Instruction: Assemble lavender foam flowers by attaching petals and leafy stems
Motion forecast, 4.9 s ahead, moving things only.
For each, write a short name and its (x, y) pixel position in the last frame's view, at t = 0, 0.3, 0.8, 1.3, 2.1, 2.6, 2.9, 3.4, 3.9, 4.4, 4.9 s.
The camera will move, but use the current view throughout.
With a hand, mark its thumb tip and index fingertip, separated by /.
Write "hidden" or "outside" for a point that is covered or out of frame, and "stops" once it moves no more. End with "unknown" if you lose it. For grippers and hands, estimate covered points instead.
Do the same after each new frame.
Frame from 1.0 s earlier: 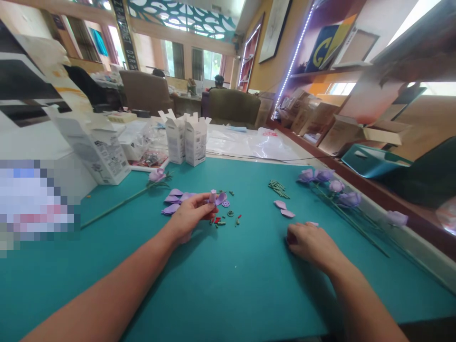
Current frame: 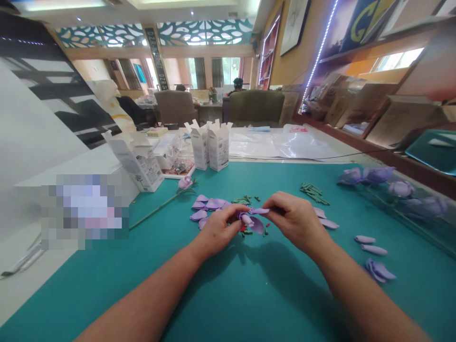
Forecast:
lavender flower head: (249, 223) (252, 223) (253, 223) (254, 225) (253, 226) (253, 226) (254, 227) (252, 219) (246, 207) stops
lavender petal: (259, 211) (256, 212) (252, 215) (251, 218) (250, 220) (250, 220) (250, 220) (248, 212) (241, 203) stops
lavender petal: (383, 272) (383, 272) (383, 272) (383, 272) (383, 272) (383, 272) (383, 272) (383, 272) (383, 272) (383, 272) (368, 256)
left hand: (245, 222)/(251, 213) (243, 223)/(252, 212) (244, 225)/(253, 214) (244, 226)/(254, 218) (243, 228)/(254, 224) (243, 229)/(253, 225) (245, 231)/(255, 226) (249, 226)/(255, 221) (247, 216)/(247, 208) stops
right hand: (262, 209)/(262, 214) (264, 210)/(257, 211) (260, 214)/(255, 217) (259, 214)/(255, 220) (256, 217)/(256, 223) (256, 217)/(256, 224) (257, 217)/(252, 221) (271, 203)/(262, 202) (360, 204)/(353, 204) (393, 262)/(381, 259) (385, 268)/(375, 267)

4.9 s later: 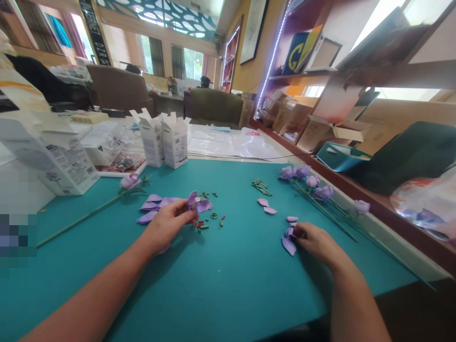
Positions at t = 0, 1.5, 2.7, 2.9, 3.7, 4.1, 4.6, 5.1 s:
lavender flower head: (199, 203) (192, 204) (198, 205) (198, 205) (198, 206) (199, 208) (200, 212) (203, 215)
lavender petal: (291, 232) (196, 212) (197, 211) (196, 211) (194, 211) (195, 215) hidden hidden
left hand: (200, 211)/(200, 205) (197, 213)/(198, 204) (195, 213)/(202, 202) (195, 212)/(202, 202) (200, 211)/(202, 203) (201, 212)/(202, 205) (203, 213)/(205, 205) (206, 218)/(210, 211)
right hand: (301, 238)/(295, 239) (205, 214)/(207, 219) (205, 217)/(206, 222) (207, 216)/(207, 222) (201, 216)/(202, 218) (212, 202)/(209, 204) (211, 203)/(207, 207) (196, 222)/(193, 203)

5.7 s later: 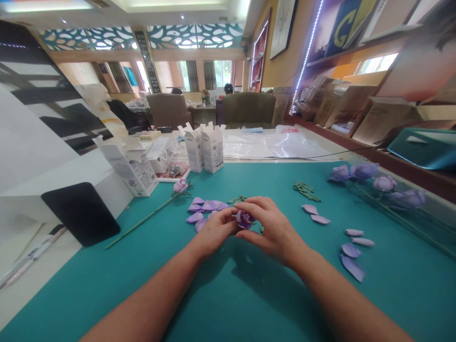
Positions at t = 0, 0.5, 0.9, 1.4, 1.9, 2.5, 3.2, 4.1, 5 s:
lavender flower head: (244, 219) (241, 214) (239, 208) (243, 216) (227, 197) (205, 185) (206, 185) (207, 195) (215, 198)
left hand: (248, 222)/(250, 213) (246, 218)/(246, 208) (243, 214)/(244, 211) (248, 222)/(248, 214) (232, 206)/(233, 203) (210, 195)/(211, 192) (210, 196)/(212, 192) (213, 195)/(212, 192) (221, 201)/(219, 200)
right hand: (240, 230)/(234, 209) (244, 227)/(240, 208) (256, 206)/(250, 201) (250, 211)/(245, 210) (269, 195)/(264, 196) (229, 235)/(219, 233) (213, 241)/(211, 234) (217, 223)/(219, 220) (219, 221)/(226, 220)

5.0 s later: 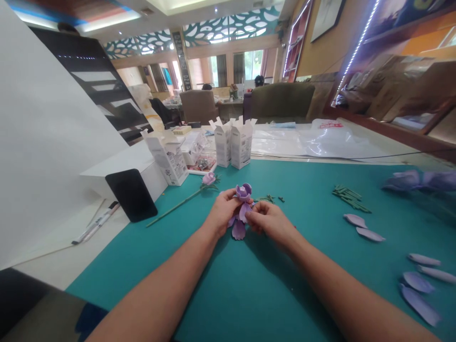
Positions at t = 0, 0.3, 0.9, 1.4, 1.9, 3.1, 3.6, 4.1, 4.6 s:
lavender flower head: (244, 193) (245, 193) (247, 194) (247, 193) (247, 192) (236, 185) (235, 185) (239, 188) (242, 191)
large lavender petal: (244, 212) (245, 212) (245, 212) (245, 212) (246, 212) (240, 205) (238, 204) (240, 209) (241, 211)
large lavender petal: hidden hidden hidden hidden hidden (246, 231) (244, 224) (254, 204) (254, 206)
left hand: (251, 197)/(248, 196) (252, 196)/(248, 195) (252, 197)/(249, 195) (252, 197)/(249, 195) (252, 197)/(249, 194) (242, 191)/(240, 188) (241, 190)/(239, 187) (245, 193)/(242, 191) (247, 195)/(246, 194)
right hand: (246, 216)/(255, 217) (247, 215)/(256, 216) (247, 215)/(256, 216) (247, 215)/(256, 216) (247, 213)/(256, 215) (249, 227)/(249, 233) (252, 223)/(253, 225) (259, 203)/(258, 198) (256, 202)/(263, 201)

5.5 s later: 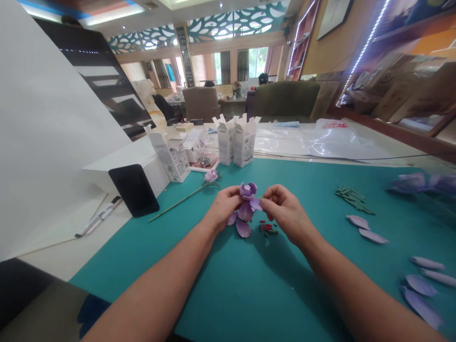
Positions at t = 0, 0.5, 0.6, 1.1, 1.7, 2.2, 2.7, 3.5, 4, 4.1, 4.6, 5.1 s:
lavender flower head: (248, 192) (249, 194) (249, 194) (248, 193) (246, 193) (238, 187) (237, 186) (235, 186) (239, 191) (239, 191) (241, 193) (242, 195)
large lavender petal: (256, 204) (256, 205) (256, 205) (254, 204) (253, 204) (248, 195) (247, 194) hidden hidden hidden hidden hidden
large lavender petal: (243, 229) (243, 229) (243, 229) (243, 229) (243, 229) (243, 229) (241, 228) (263, 199) stops
left hand: (252, 196)/(251, 194) (253, 197)/(253, 195) (253, 198)/(253, 196) (254, 197)/(252, 196) (254, 197)/(251, 197) (247, 192)/(243, 189) (246, 191)/(243, 187) (244, 191)/(244, 184) (248, 194)/(248, 187) (249, 194)/(248, 187) (250, 197)/(249, 188) (252, 199)/(251, 189)
right hand: (259, 200)/(267, 200) (259, 200)/(267, 201) (259, 201)/(267, 201) (257, 198)/(264, 200) (256, 198)/(264, 200) (258, 203)/(260, 207) (247, 229)/(250, 230) (263, 195)/(269, 203) stops

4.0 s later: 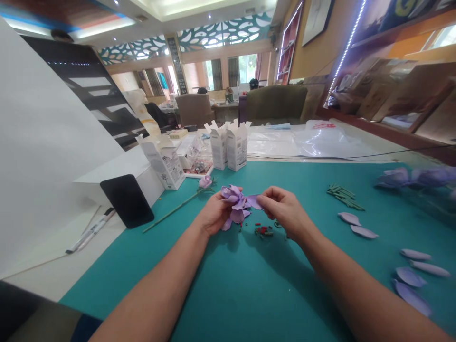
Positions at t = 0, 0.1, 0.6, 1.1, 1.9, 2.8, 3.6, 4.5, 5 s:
large lavender petal: (253, 202) (253, 203) (253, 203) (252, 204) (253, 206) (246, 204) (243, 209) (243, 205) (246, 208)
right hand: (256, 199)/(263, 205) (256, 199)/(263, 205) (256, 199)/(263, 206) (257, 201)/(262, 207) (256, 202)/(264, 207) (251, 202)/(259, 208) (245, 207)/(254, 212) (248, 217)/(242, 219) (251, 220)/(247, 220)

